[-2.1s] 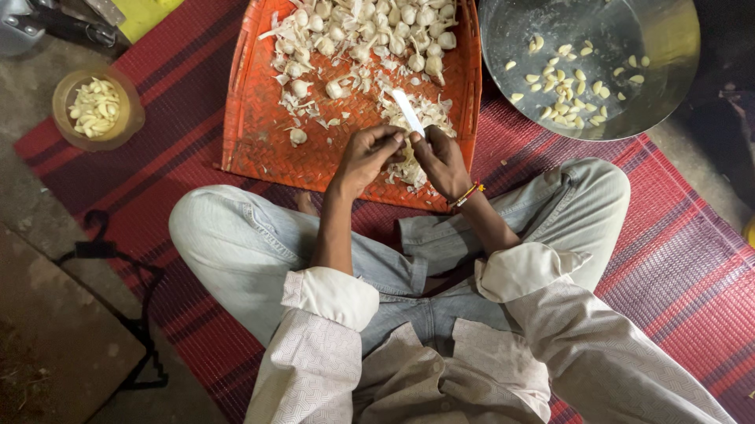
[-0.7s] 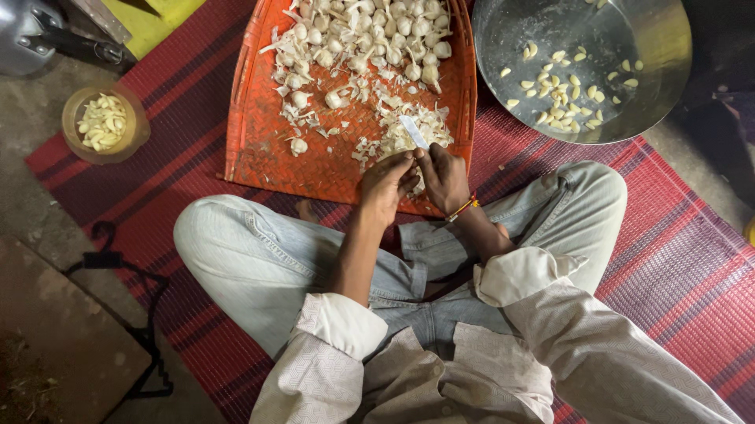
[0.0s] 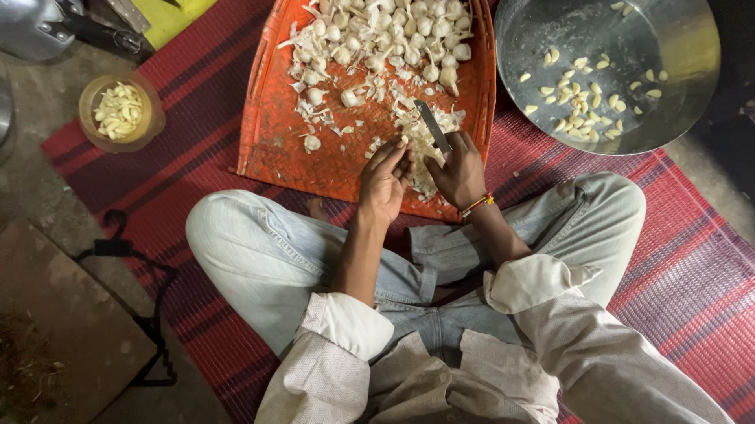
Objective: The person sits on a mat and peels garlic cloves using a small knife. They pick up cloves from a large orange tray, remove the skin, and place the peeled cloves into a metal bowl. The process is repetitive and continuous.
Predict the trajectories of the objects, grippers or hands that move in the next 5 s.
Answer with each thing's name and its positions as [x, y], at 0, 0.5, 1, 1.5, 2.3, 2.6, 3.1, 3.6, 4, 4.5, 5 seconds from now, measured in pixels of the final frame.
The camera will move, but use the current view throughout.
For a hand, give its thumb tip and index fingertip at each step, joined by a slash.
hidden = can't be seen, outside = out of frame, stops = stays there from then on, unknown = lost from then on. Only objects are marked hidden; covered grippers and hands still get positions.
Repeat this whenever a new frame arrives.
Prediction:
small knife with pink handle: [440, 138] [426, 142] [424, 146] [420, 160] [417, 161] [417, 165] [419, 165] [427, 157] [443, 146] stops
garlic clove: [403, 140] [420, 150] [418, 155] [413, 169] [410, 172] [409, 174] [411, 174] [418, 163] [399, 143] [409, 146] [411, 147]
left hand: [402, 147]/[402, 143] [414, 156]/[415, 151] [417, 161]/[422, 156] [407, 171]/[412, 169] [407, 174]/[413, 171] [404, 177]/[409, 174] [406, 176]/[411, 172] [411, 163]/[414, 158] [399, 148]/[401, 138] [408, 152]/[409, 140] [410, 154]/[410, 142]
right hand: [430, 154]/[443, 142] [425, 147]/[433, 164] [422, 154]/[433, 166] [416, 167]/[428, 173] [416, 169]/[426, 175] [414, 170]/[422, 178] [416, 170]/[419, 180] [428, 163]/[433, 176] [436, 150]/[447, 163] [436, 153]/[448, 151] [428, 160]/[438, 158]

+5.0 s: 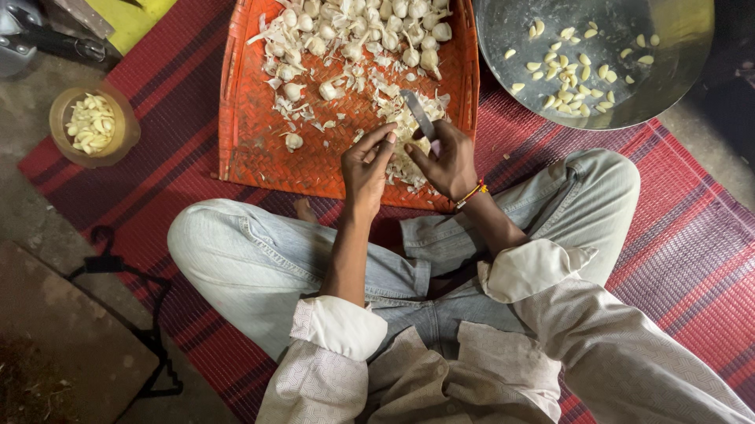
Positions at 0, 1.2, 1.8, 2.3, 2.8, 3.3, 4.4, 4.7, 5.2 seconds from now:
garlic clove: [393, 133] [409, 138] [415, 138] [414, 143] [409, 140] [401, 134] [411, 138] stops
left hand: [393, 141]/[391, 128] [405, 144]/[404, 134] [412, 147]/[411, 134] [414, 152]/[412, 136] [405, 144]/[409, 138] [395, 139]/[397, 131] [409, 146]/[409, 134] stops
right hand: [412, 145]/[422, 142] [417, 140]/[421, 160] [421, 136]/[425, 157] [420, 139]/[425, 159] [422, 138]/[425, 156] [420, 139]/[429, 149] [418, 139]/[417, 158] stops

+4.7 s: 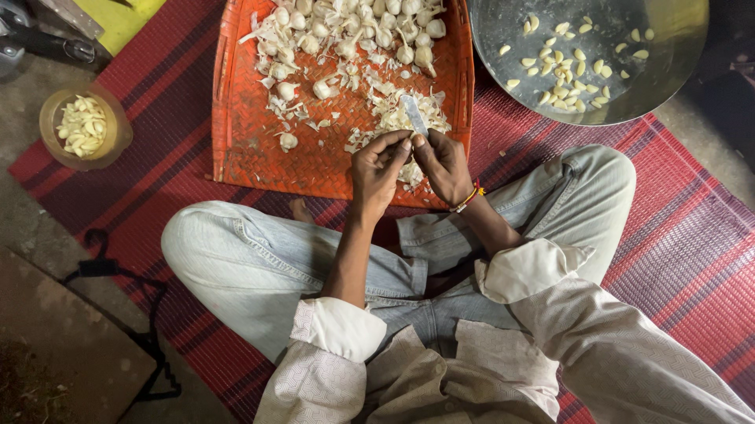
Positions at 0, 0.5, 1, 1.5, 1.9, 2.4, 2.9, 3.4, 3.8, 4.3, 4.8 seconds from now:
right hand: [418, 139]/[418, 156] [420, 140]/[414, 155] [424, 141]/[427, 168] [425, 140]/[424, 165] [422, 137]/[428, 161] [420, 143]/[434, 142] [416, 142]/[413, 155] [412, 149]/[416, 158] [412, 152]/[412, 160] [419, 145]/[415, 165] [419, 139]/[425, 165]

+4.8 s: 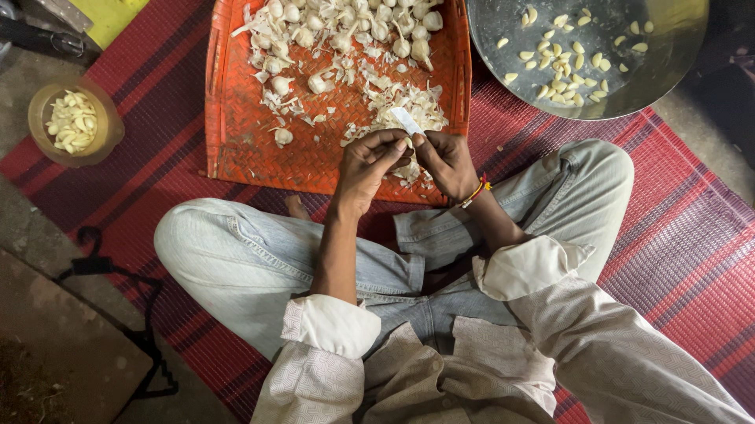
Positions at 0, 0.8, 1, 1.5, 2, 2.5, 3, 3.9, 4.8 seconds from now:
right hand: [418, 137]/[423, 163] [421, 136]/[426, 162] [429, 130]/[431, 160] [414, 143]/[427, 138] [413, 143]/[422, 152] [409, 147]/[420, 156] [416, 144]/[409, 159] [413, 146]/[415, 162] [413, 145]/[420, 161]

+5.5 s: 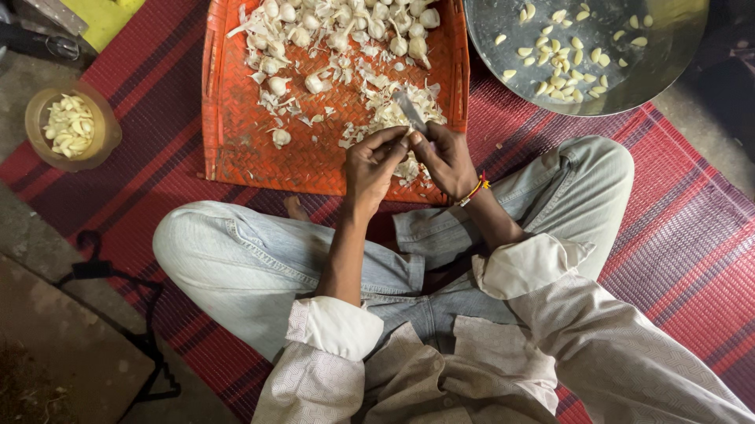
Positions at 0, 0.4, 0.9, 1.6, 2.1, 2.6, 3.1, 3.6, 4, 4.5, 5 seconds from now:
small knife with pink handle: [420, 126] [419, 130] [421, 127] [423, 126] [421, 128] [421, 128] [539, 82] [574, 74] [516, 111] [423, 120] [421, 125]
garlic clove: [408, 134] [412, 137] [369, 129] [394, 140] [401, 139] [402, 141] hidden hidden hidden hidden hidden
garlic clove: hidden hidden hidden hidden hidden hidden hidden hidden hidden [386, 123] [412, 132]
left hand: [404, 143]/[403, 129] [408, 143]/[412, 139] [365, 130]/[372, 130] [396, 139]/[391, 135] [395, 144]/[395, 132] [399, 149]/[400, 139] [397, 149]/[393, 139] [324, 134]/[324, 131] [316, 130]/[315, 126] [388, 130]/[387, 114] [409, 144]/[412, 133]
right hand: [415, 137]/[418, 150] [417, 139]/[416, 159] [412, 135]/[419, 153] [412, 138]/[422, 141] [410, 135]/[417, 143] [405, 143]/[411, 144] [521, 76]/[521, 73] [549, 74]/[555, 76] [494, 107]/[500, 102] [429, 127]/[419, 137] [417, 132]/[424, 149]

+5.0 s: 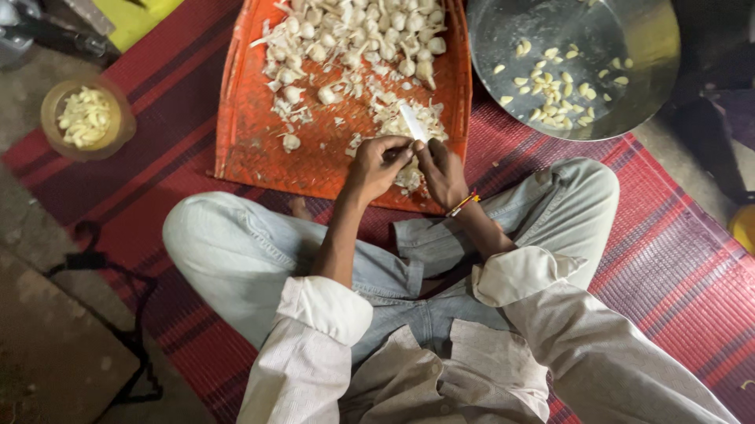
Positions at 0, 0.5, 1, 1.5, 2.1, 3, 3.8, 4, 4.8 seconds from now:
small knife with pink handle: [421, 138] [418, 141] [421, 144] [431, 142] [427, 136] [427, 140] [429, 138] [431, 139] [442, 138]
left hand: [410, 155]/[412, 145] [412, 156]/[415, 146] [412, 151]/[414, 139] [406, 141]/[407, 127] [410, 148]/[414, 139] [415, 150]/[417, 148] [419, 153]/[419, 141] [420, 155]/[421, 142] [408, 150]/[400, 137]
right hand: [417, 143]/[423, 161] [419, 146]/[417, 166] [427, 139]/[429, 167] [420, 153]/[431, 160] [425, 142]/[424, 160] [424, 145]/[433, 166] [430, 146]/[429, 164] [429, 147]/[430, 164] [435, 142]/[444, 155]

